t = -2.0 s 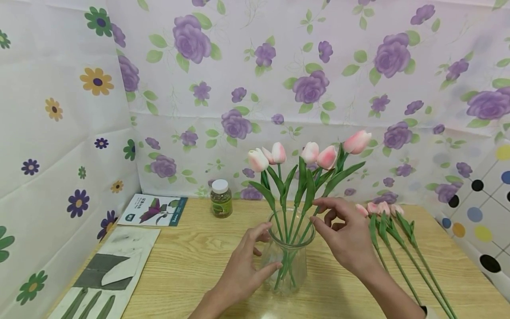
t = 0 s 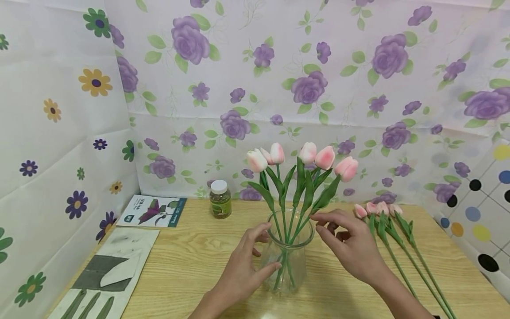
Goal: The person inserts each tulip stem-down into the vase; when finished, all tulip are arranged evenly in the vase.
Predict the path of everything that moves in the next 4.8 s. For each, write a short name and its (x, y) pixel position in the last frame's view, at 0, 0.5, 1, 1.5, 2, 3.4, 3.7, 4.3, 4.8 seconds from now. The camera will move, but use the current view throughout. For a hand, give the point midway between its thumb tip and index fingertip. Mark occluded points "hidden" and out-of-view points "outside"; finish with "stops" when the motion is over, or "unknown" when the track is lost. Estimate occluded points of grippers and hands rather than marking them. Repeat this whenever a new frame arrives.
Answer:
pink tulip with green stem: (374, 237) (374, 237) (374, 237) (374, 237) (374, 237) (374, 237) (374, 237) (379, 250) (373, 251)
right hand: (311, 221) (325, 219) (343, 216) (355, 218) (362, 222) (370, 246) (369, 249) (368, 253) (362, 254)

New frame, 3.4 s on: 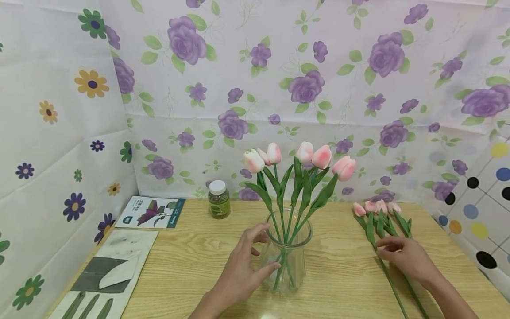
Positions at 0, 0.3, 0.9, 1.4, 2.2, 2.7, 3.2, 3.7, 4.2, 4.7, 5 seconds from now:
pink tulip with green stem: (375, 249) (375, 249) (375, 250) (369, 251) (364, 243) (373, 226) (378, 213) (379, 202) (377, 200) (376, 197) (376, 195)
right hand: (369, 245) (368, 247) (367, 252) (360, 253) (351, 238) (359, 218) (364, 203) (367, 194) (364, 192) (361, 192) (358, 193)

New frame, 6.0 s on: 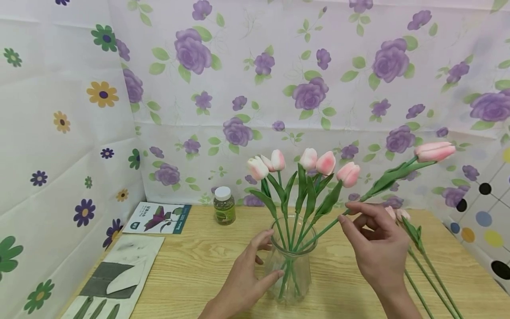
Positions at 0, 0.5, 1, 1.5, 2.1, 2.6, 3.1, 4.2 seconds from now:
pink tulip with green stem: (351, 210) (337, 213) (320, 213) (309, 215) (300, 217) (296, 219) (292, 219) (285, 214)
right hand: (340, 212) (325, 218) (311, 221) (301, 225) (291, 230) (286, 232) (283, 234) (287, 232)

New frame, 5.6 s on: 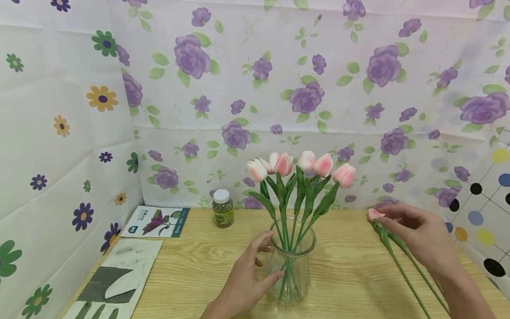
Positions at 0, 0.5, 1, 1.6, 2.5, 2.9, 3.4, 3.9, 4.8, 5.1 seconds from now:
pink tulip with green stem: (394, 255) (394, 255) (394, 255) (394, 255) (395, 257) (394, 257) (390, 256) (388, 253) (391, 242) (394, 236)
right hand: (372, 213) (381, 230) (386, 238) (387, 248) (383, 259) (382, 261) (377, 259) (375, 253) (376, 233) (378, 229)

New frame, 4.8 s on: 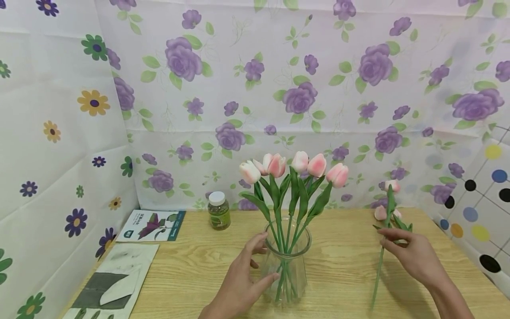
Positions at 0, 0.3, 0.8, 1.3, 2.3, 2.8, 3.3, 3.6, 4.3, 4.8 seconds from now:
pink tulip with green stem: (385, 241) (387, 235) (384, 226) (381, 219) (378, 206) (374, 203) (369, 200) (365, 199) (353, 196) (343, 199)
right hand: (372, 232) (373, 228) (371, 216) (371, 208) (368, 199) (365, 197) (361, 194) (357, 193) (345, 192) (336, 200)

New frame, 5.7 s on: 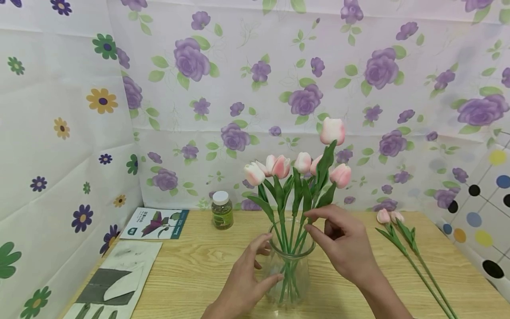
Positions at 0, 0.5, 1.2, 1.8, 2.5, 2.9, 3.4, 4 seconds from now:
pink tulip with green stem: (310, 215) (302, 221) (295, 223) (293, 225) (292, 219) stops
right hand: (302, 221) (294, 227) (287, 232) (287, 237) (300, 230) (320, 219) (351, 211) (363, 214)

